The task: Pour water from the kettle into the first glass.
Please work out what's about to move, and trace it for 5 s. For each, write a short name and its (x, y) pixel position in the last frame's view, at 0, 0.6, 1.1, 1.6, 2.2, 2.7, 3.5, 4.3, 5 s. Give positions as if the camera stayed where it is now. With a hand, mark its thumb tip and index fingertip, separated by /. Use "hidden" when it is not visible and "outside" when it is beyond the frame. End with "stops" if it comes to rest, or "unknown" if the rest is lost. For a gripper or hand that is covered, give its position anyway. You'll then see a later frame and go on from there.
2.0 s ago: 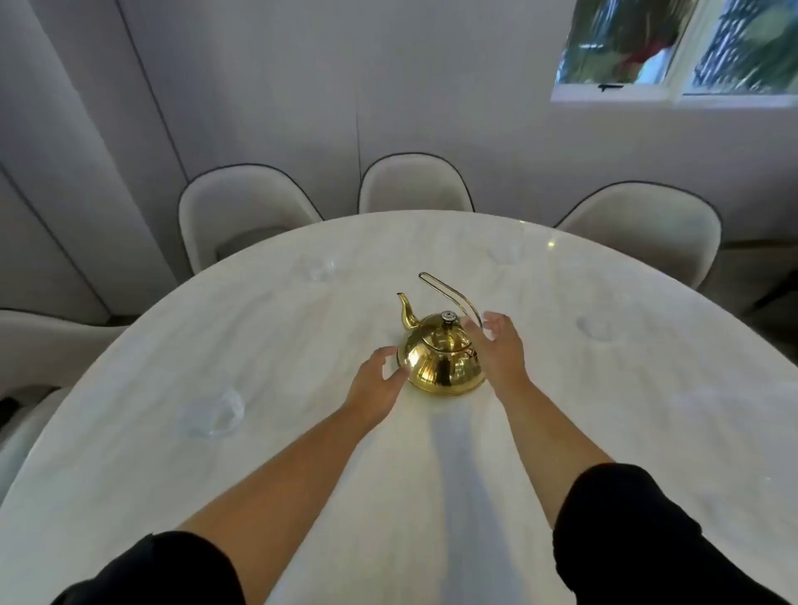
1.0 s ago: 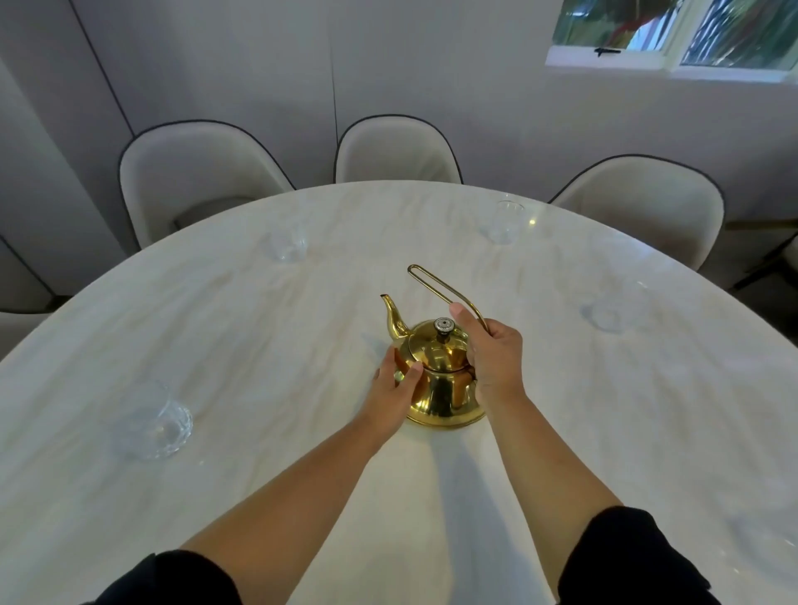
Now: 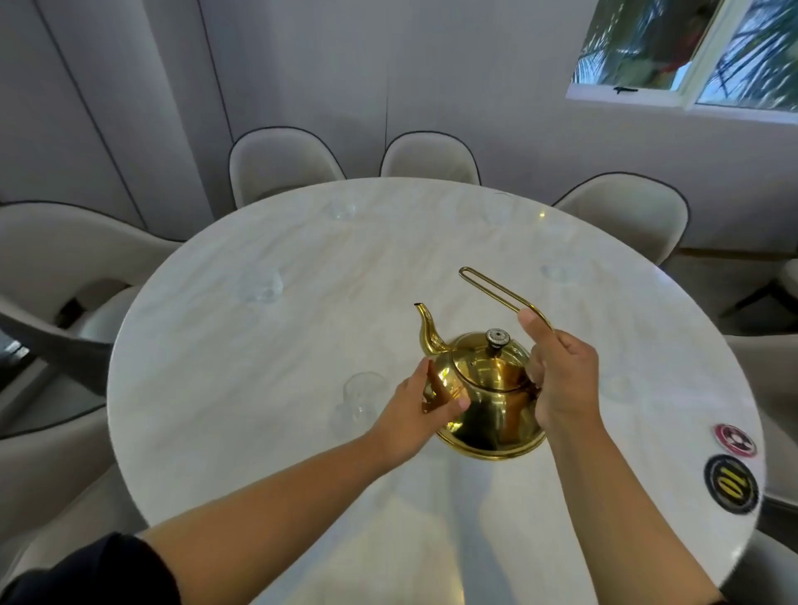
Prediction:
golden kettle: (487, 395) (465, 478) (442, 475) (434, 470) (435, 470) (434, 468) (434, 465) (433, 467) (429, 497)
left hand: (476, 397)/(461, 361) (457, 489)/(465, 422) (434, 490)/(449, 431) (428, 501)/(439, 426) (429, 500)/(438, 424) (427, 498)/(437, 421) (429, 495)/(438, 418) (426, 498)/(437, 421) (419, 523)/(447, 454)
right hand: (520, 312)/(553, 363) (482, 392)/(512, 448) (437, 383)/(479, 428) (418, 370)/(457, 418) (415, 364)/(450, 406) (414, 360)/(445, 403) (411, 357)/(446, 397) (413, 359)/(449, 402) (461, 424)/(484, 487)

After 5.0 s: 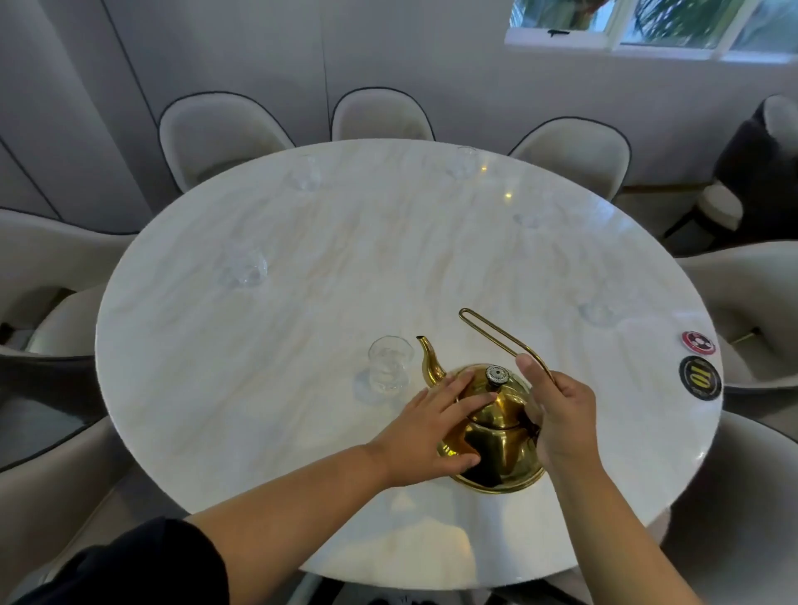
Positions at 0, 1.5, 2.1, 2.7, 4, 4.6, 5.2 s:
golden kettle: (493, 429) outside outside outside (753, 257) (742, 255) (742, 255)
left hand: (482, 454)/(495, 391) outside outside outside (740, 280)/(718, 248) (733, 276)/(702, 249) (735, 274)/(701, 249)
right hand: (516, 360)/(551, 408) outside outside outside (724, 215)/(764, 225) (716, 216)/(741, 223) (714, 216)/(739, 222)

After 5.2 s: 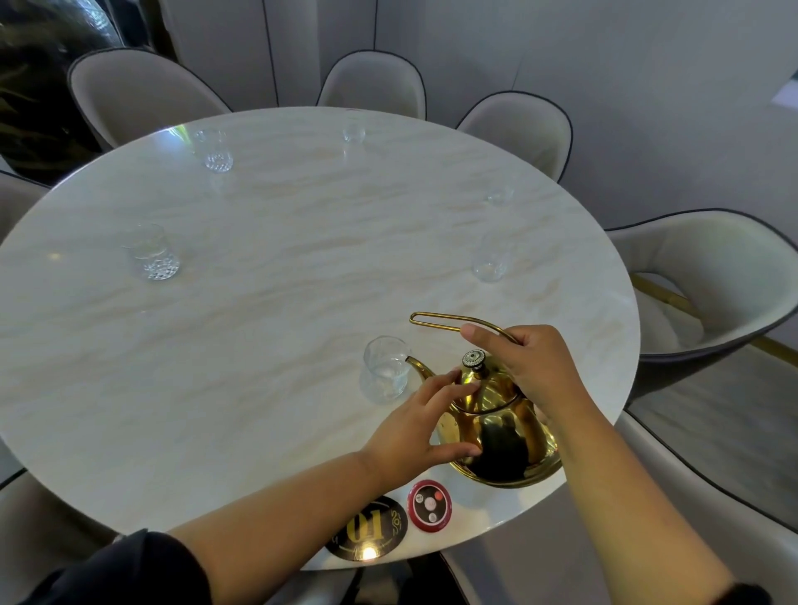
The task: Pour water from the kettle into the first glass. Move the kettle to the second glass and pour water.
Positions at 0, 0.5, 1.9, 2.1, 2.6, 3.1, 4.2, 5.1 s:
golden kettle: (494, 419) (493, 419) (496, 420) (496, 423) (492, 442) (561, 537) outside outside
left hand: (483, 444)/(478, 378) (481, 445)/(477, 380) (485, 445)/(479, 380) (481, 447)/(480, 383) (476, 461)/(487, 402) (545, 539)/(558, 481) outside outside
right hand: (465, 323)/(504, 363) (463, 321)/(499, 362) (464, 323)/(504, 363) (469, 326)/(507, 369) (515, 366)/(538, 426) (613, 461)/(642, 553) outside outside

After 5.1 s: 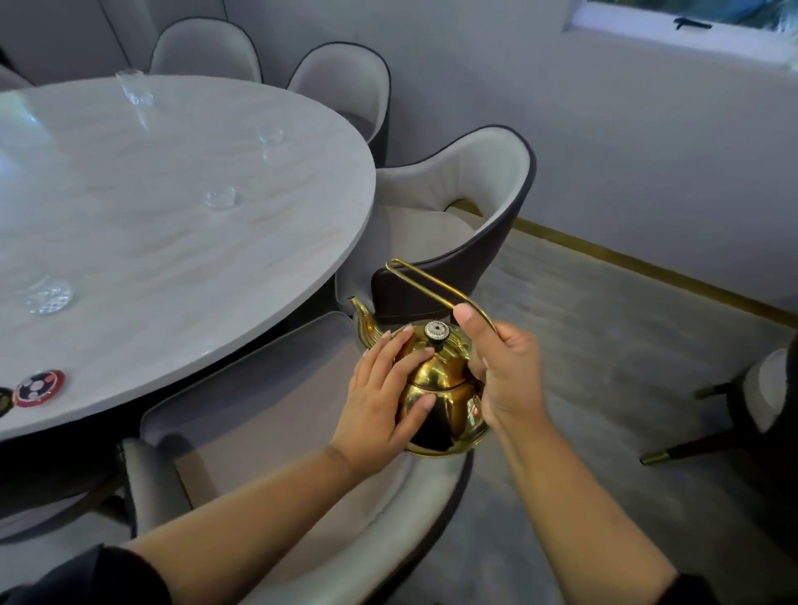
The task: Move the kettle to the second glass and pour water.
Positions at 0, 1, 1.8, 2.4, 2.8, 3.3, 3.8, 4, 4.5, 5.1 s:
golden kettle: (433, 388) (529, 235) (451, 143) (363, 121) (302, 121) (276, 120) stops
left hand: (432, 387)/(430, 343) (522, 232)/(505, 215) (446, 146)/(424, 135) (358, 123)/(337, 113) (296, 128)/(276, 121) (269, 126)/(249, 121) (263, 125)/(243, 121) (264, 125)/(243, 118) (263, 126)/(243, 123) (263, 120)/(242, 120)
right hand: (456, 309)/(477, 365) (532, 183)/(561, 198) (439, 107)/(466, 107) (343, 87)/(370, 91) (276, 84)/(306, 87) (233, 86)/(265, 91) (223, 87)/(255, 89) (221, 86)/(253, 89) (220, 86)/(250, 92) (218, 84)/(245, 94)

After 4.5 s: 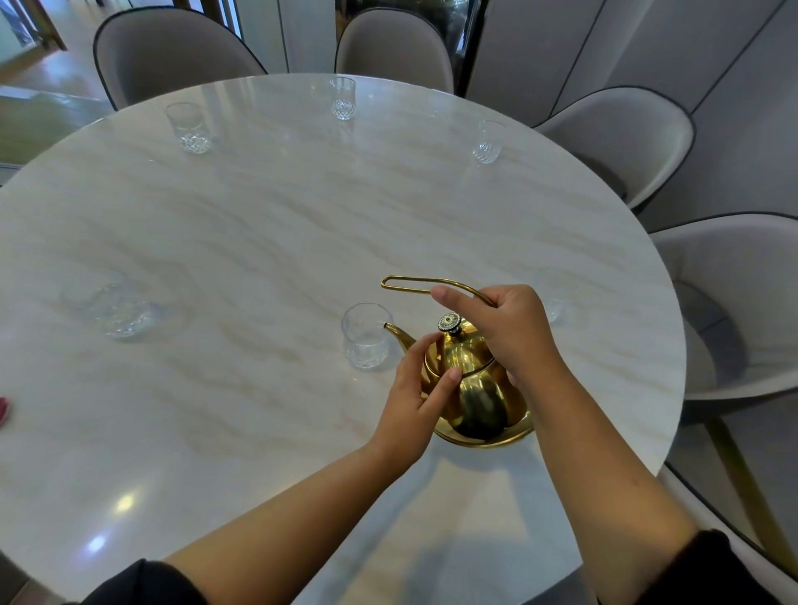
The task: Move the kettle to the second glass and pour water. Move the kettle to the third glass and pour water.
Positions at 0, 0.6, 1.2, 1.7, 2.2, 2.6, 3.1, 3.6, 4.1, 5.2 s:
golden kettle: (474, 382) (476, 380) (474, 382) (474, 381) (476, 386) (474, 402) (600, 545) outside outside outside
left hand: (458, 368)/(445, 332) (463, 366)/(446, 329) (461, 367)/(445, 331) (463, 366)/(447, 330) (461, 370)/(448, 335) (466, 388)/(455, 347) (598, 514)/(575, 449) outside outside outside
right hand: (435, 286)/(480, 324) (434, 283)/(471, 318) (430, 285)/(478, 319) (429, 284)/(474, 319) (440, 289)/(488, 328) (480, 323)/(524, 367) (659, 474)/(700, 576) outside unknown

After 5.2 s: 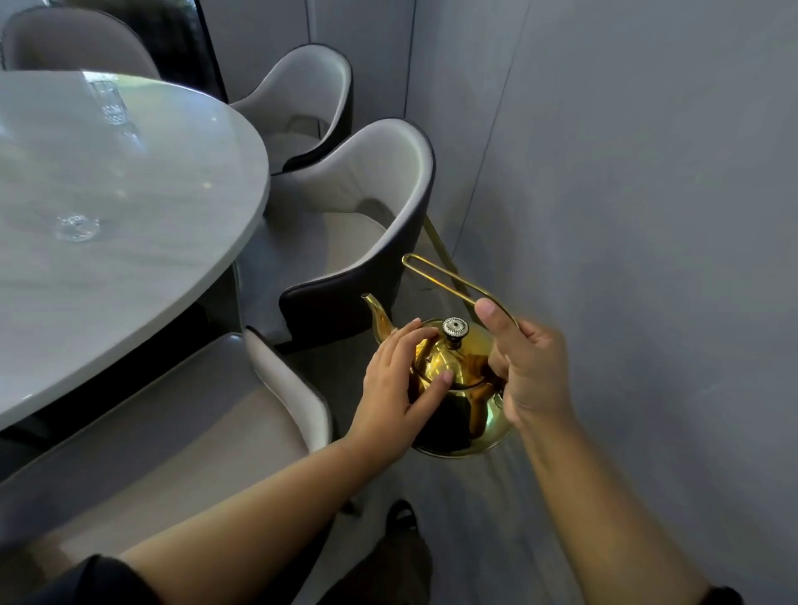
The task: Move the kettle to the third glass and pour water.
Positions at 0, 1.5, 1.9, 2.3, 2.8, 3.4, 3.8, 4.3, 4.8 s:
golden kettle: (451, 388) (271, 150) (186, 139) (142, 127) (125, 118) (120, 118) stops
left hand: (455, 373)/(443, 329) (267, 161)/(240, 153) (186, 155)/(157, 145) (144, 145)/(111, 130) (126, 134)/(92, 119) (117, 130)/(84, 120) stops
right hand: (478, 301)/(506, 362) (248, 103)/(277, 110) (154, 94)/(186, 98) (92, 84)/(133, 86) (58, 83)/(106, 86) (48, 87)/(95, 86) (45, 86)/(93, 84) (40, 86)/(90, 83) (37, 84)/(88, 81)

